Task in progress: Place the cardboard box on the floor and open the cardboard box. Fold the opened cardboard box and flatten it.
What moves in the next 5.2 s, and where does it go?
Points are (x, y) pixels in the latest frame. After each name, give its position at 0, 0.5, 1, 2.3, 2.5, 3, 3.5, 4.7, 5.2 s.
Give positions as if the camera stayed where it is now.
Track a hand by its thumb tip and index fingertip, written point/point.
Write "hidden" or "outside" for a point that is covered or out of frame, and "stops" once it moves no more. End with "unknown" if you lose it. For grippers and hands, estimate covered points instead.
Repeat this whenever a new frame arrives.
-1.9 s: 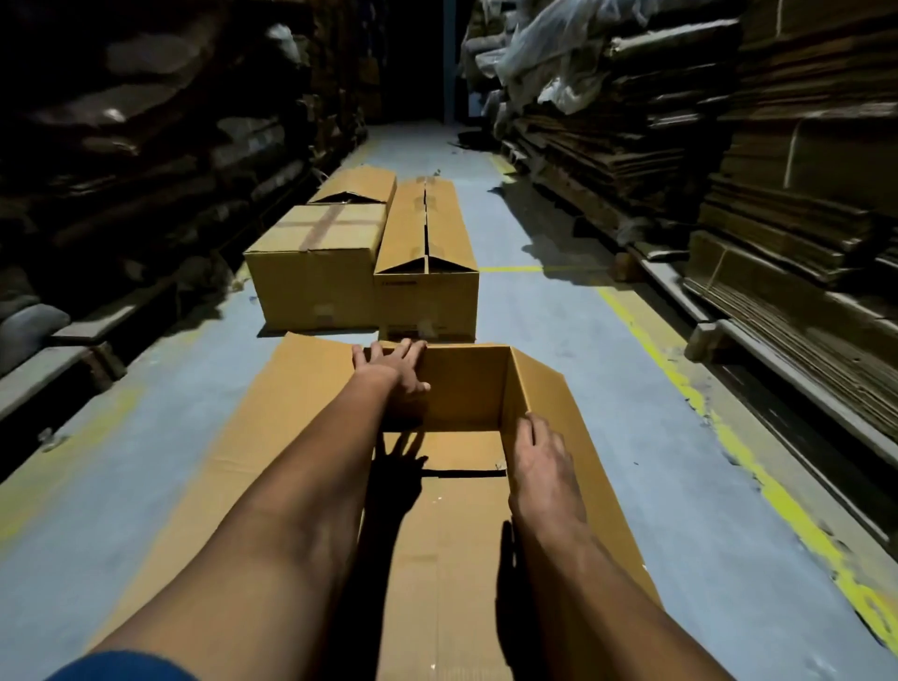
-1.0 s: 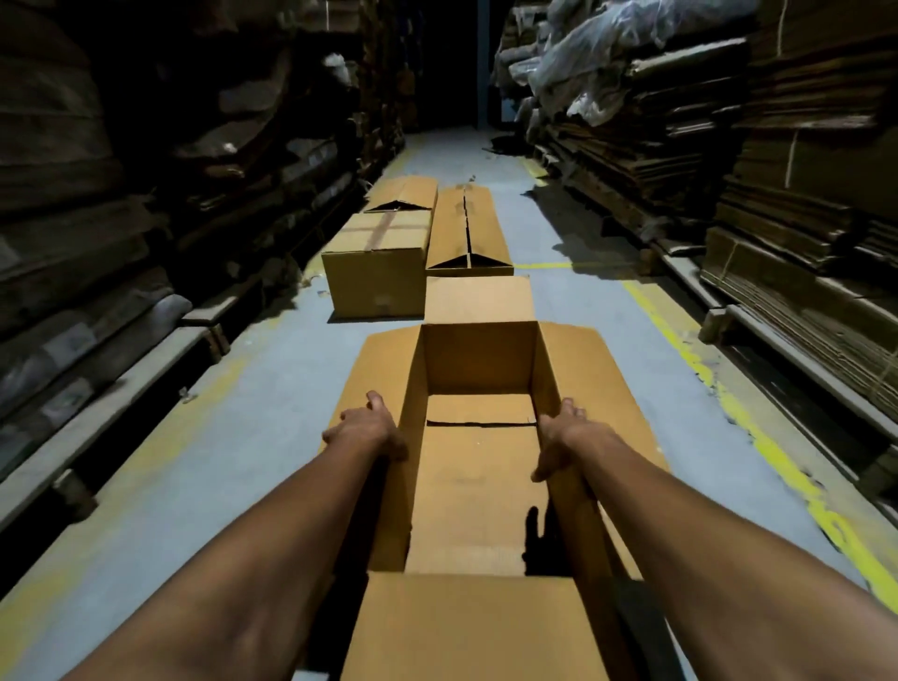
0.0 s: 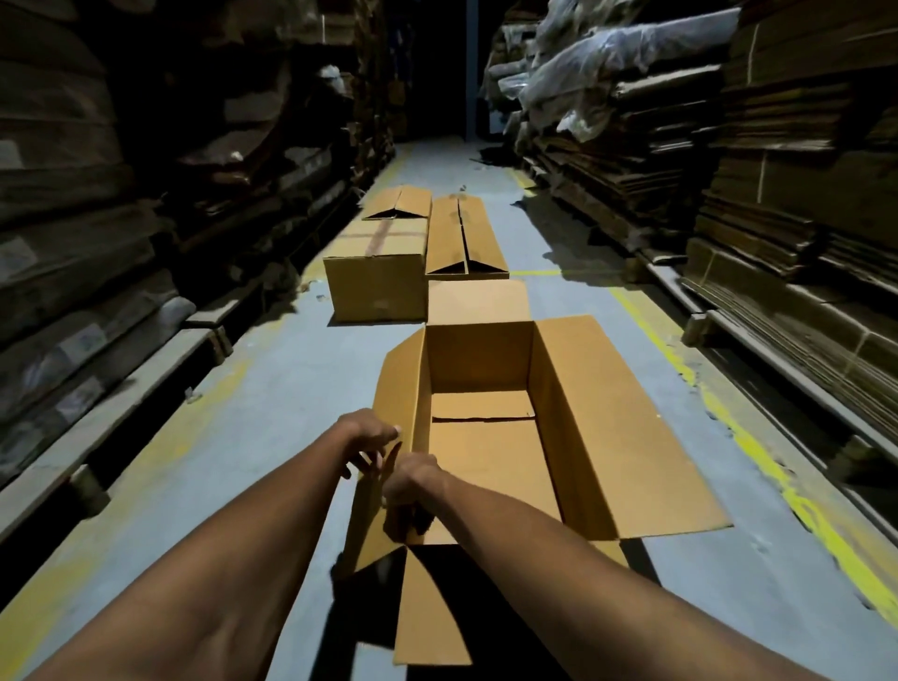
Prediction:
long brown cardboard box with open flaps: (491, 449) (492, 400) (442, 324) (562, 405) (566, 395) (578, 425) (557, 462) (556, 445) (559, 454)
left hand: (399, 428)/(381, 453) (367, 378)/(348, 406) (324, 263)/(361, 297) (562, 388)/(494, 411) (557, 409)/(486, 422) (555, 436)/(505, 455) (521, 481)/(483, 493) (587, 481)/(574, 469) (590, 480)/(569, 480)
right hand: (388, 494)/(400, 480) (437, 386)/(446, 382) (513, 306)/(500, 314) (564, 371)/(633, 344) (583, 371)/(623, 385) (616, 441)/(651, 458) (581, 476)/(622, 493) (581, 451)/(633, 403) (578, 467)/(617, 407)

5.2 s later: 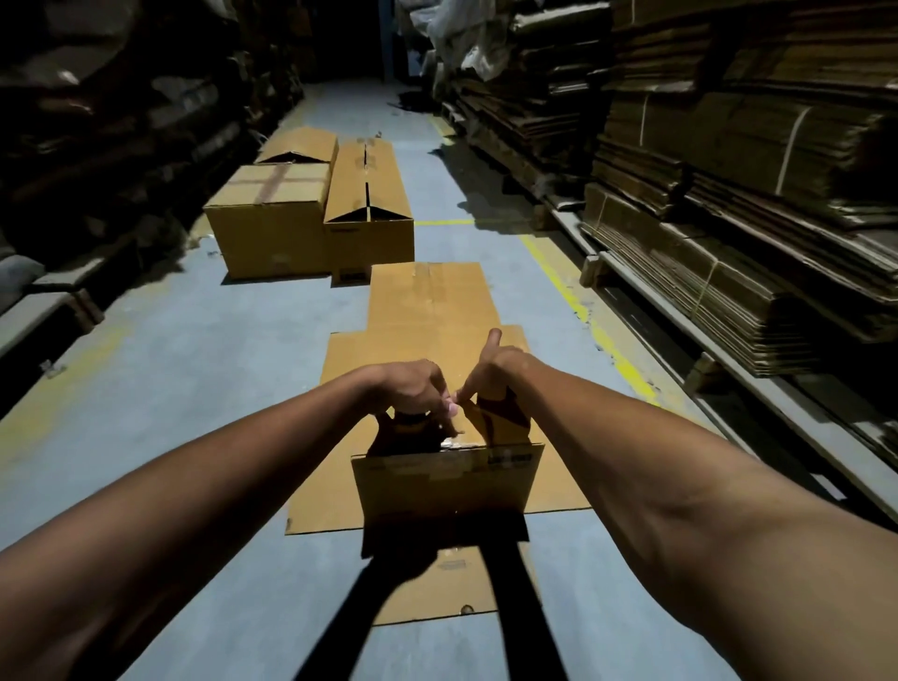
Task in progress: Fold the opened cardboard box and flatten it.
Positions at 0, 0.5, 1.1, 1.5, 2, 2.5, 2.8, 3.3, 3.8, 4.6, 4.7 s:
long brown cardboard box with open flaps: (438, 386) (437, 388) (436, 391) (436, 391) (416, 392) (411, 388) (412, 391) (414, 416) (416, 449) (403, 488) (405, 487)
left hand: (460, 406)/(444, 409) (471, 434)/(451, 441) (443, 393)/(452, 396) (442, 428)/(454, 418) (431, 432)/(412, 430) (408, 441)/(399, 429) (413, 435)/(413, 409) (414, 403)/(402, 404) (425, 367)/(405, 361) (409, 369)/(380, 365) (409, 367)/(383, 366)
right hand: (458, 397)/(497, 339) (461, 397)/(495, 335) (452, 405)/(487, 339) (473, 398)/(490, 336) (428, 418)/(466, 357) (414, 409)/(446, 354) (435, 407)/(446, 366) (438, 387)/(473, 347) (435, 389)/(472, 342) (419, 385)/(439, 331) (412, 379)/(431, 341)

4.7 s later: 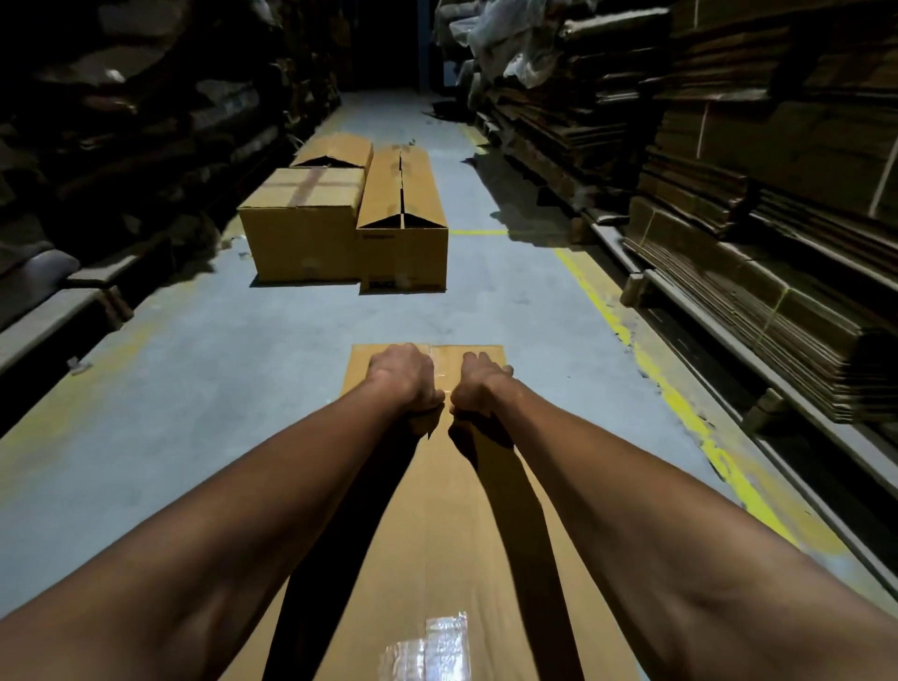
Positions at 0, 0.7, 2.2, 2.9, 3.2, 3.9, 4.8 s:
long brown cardboard box with open flaps: (435, 527) (425, 517) (411, 508) (406, 495) (408, 492) (424, 495) (418, 493)
left hand: (445, 392)/(417, 388) (439, 380)/(408, 375) (434, 388)/(397, 379) (433, 390)/(396, 380) (435, 390)/(399, 379) (433, 380)/(411, 332) (434, 388)/(398, 349)
right hand: (447, 405)/(468, 363) (431, 376)/(461, 345) (436, 332)/(435, 331) (434, 322)/(429, 323) (443, 294)/(440, 299) (426, 330)/(425, 338) (458, 296)/(451, 316)

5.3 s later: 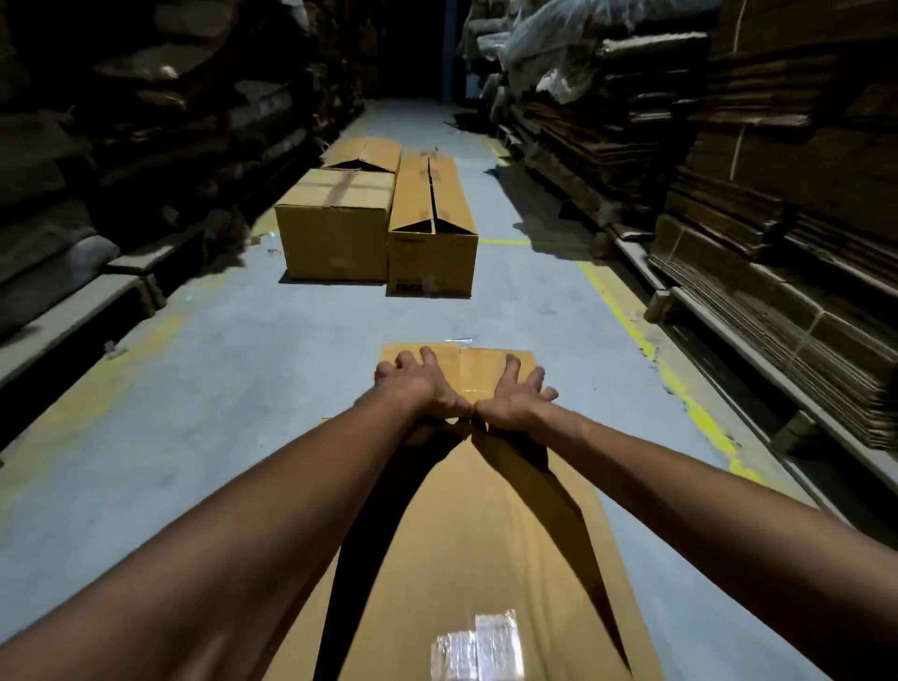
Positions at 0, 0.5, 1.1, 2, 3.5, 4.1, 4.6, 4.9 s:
long brown cardboard box with open flaps: (470, 527) (451, 567) (457, 510) (467, 466) (506, 468) (513, 465) (486, 477) (497, 482)
left hand: (476, 413)/(418, 350) (406, 402)/(394, 414) (336, 370)/(323, 370) (357, 368)/(351, 366) (398, 368)/(402, 367) (394, 367)/(398, 369) (485, 382)/(490, 360) (506, 371)/(499, 382)
right hand: (469, 415)/(512, 359) (434, 499)/(496, 410) (591, 391)/(596, 396) (599, 405)/(611, 405) (631, 442)/(616, 434) (699, 438)/(712, 412) (546, 345)/(571, 346) (542, 328)/(513, 363)

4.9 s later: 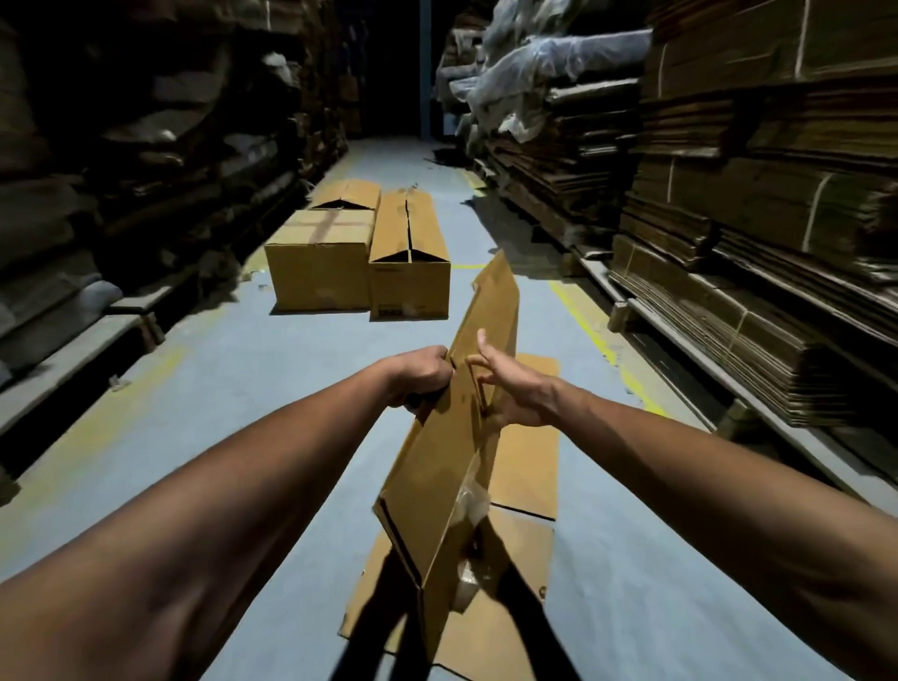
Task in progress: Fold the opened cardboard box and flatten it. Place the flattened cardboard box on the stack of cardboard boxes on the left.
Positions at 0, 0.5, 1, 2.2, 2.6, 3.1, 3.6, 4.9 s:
long brown cardboard box with open flaps: (456, 463) (458, 450) (459, 362) (514, 287) (517, 213) (486, 205) (487, 142) outside
left hand: (459, 371)/(455, 381) (454, 369)/(456, 361) (429, 296)/(428, 279) (397, 245)/(381, 262) (407, 167)/(448, 189) (433, 214)/(415, 217) (416, 167)/(412, 165) outside
right hand: (483, 333)/(467, 366) (496, 338)/(466, 384) (503, 415)/(529, 452) (563, 308)/(593, 308) (565, 236)/(612, 264) (541, 186)/(543, 222) (537, 174)/(544, 178) outside

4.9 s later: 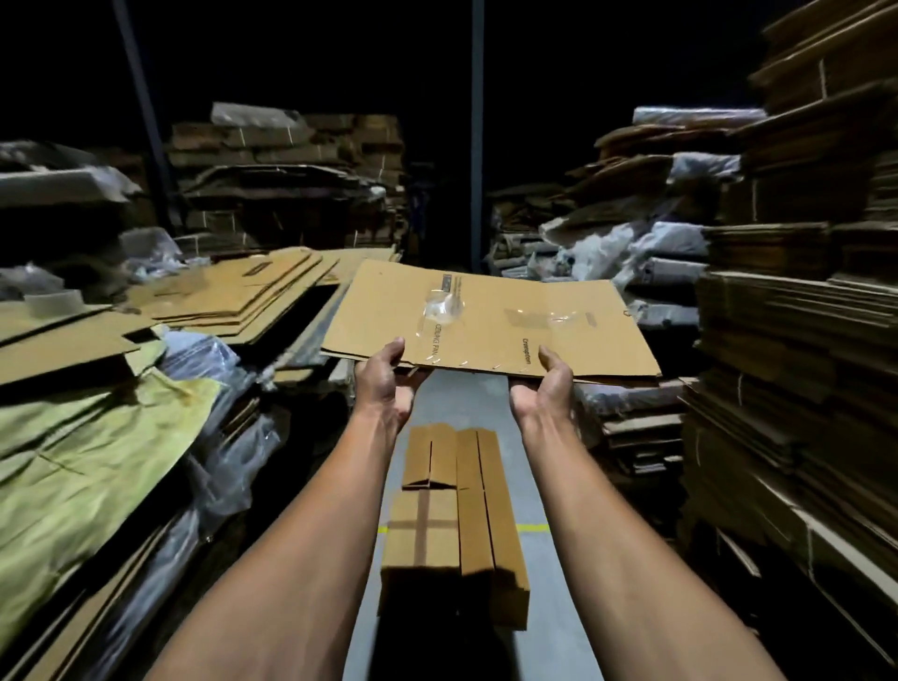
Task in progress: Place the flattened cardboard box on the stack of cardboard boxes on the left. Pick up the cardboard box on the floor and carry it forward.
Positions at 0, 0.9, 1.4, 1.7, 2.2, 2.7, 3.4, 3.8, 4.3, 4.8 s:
long brown cardboard box with open flaps: (488, 323) (339, 221) (245, 235) (228, 246) (201, 264) (217, 272) (278, 268) hidden hidden hidden
left hand: (409, 346)/(409, 345) (290, 235)/(294, 236) (196, 246)/(191, 248) unknown
right hand: (533, 350)/(529, 349) (360, 236)/(362, 234) (268, 247)/(271, 250) unknown

